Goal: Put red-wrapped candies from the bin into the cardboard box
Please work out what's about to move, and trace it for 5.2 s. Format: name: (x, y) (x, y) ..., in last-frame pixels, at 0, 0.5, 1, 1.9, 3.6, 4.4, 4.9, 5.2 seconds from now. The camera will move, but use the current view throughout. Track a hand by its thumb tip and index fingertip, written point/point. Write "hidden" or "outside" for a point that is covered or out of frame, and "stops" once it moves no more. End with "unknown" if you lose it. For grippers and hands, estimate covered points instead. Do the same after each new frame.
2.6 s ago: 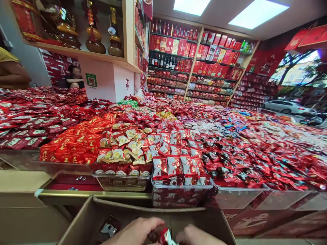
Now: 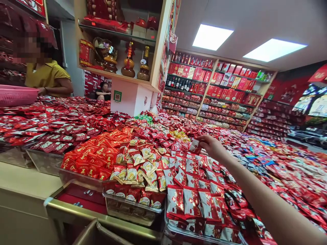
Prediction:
red and white candy packet: (194, 146) (188, 154) (193, 166) (193, 166) hidden hidden hidden hidden
red and white candy packet: hidden hidden hidden outside (188, 150) hidden hidden hidden
right hand: (200, 143)/(197, 140) (192, 150)/(187, 150) (197, 171)/(192, 168) outside (184, 148)/(184, 145) (188, 151)/(195, 156) (195, 197)/(192, 198) unknown

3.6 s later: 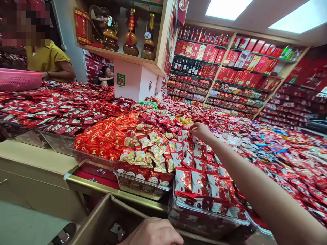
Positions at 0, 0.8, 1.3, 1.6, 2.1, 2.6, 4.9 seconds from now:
red and white candy packet: (118, 231) hidden hidden hidden outside outside (225, 153)
left hand: outside (150, 244)/(148, 243) outside unknown
right hand: (191, 133)/(190, 130) (194, 136)/(201, 142) (204, 178)/(202, 180) unknown

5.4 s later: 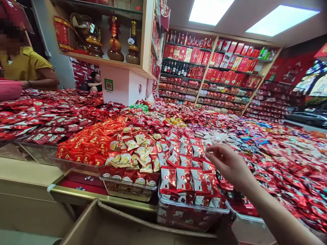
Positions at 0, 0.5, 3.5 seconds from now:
red and white candy packet: hidden (171, 244) (154, 227)

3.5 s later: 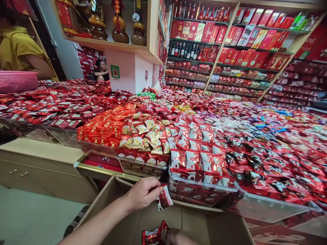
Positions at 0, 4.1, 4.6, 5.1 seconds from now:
red and white candy packet: (164, 197) (180, 118) (186, 116) (184, 119)

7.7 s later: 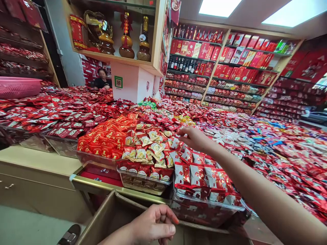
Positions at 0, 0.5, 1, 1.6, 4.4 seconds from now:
red and white candy packet: hidden hidden (169, 243) (184, 232) hidden
left hand: (178, 230)/(176, 227) outside/(156, 242) outside (179, 216)/(176, 235) outside

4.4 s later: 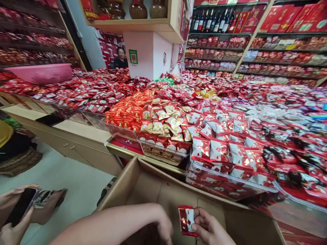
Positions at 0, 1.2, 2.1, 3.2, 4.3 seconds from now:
red and white candy packet: (188, 220) (203, 201) (204, 202) (236, 108) hidden
open cardboard box: (181, 211) (181, 211) (181, 211) (181, 211) (186, 237)
left hand: (191, 244)/(183, 240) (199, 206)/(191, 204) (197, 193)/(190, 198) (190, 200)/(189, 201) outside
right hand: (191, 227)/(193, 223) (206, 209)/(207, 205) (210, 201)/(205, 187) (233, 106)/(234, 101) outside

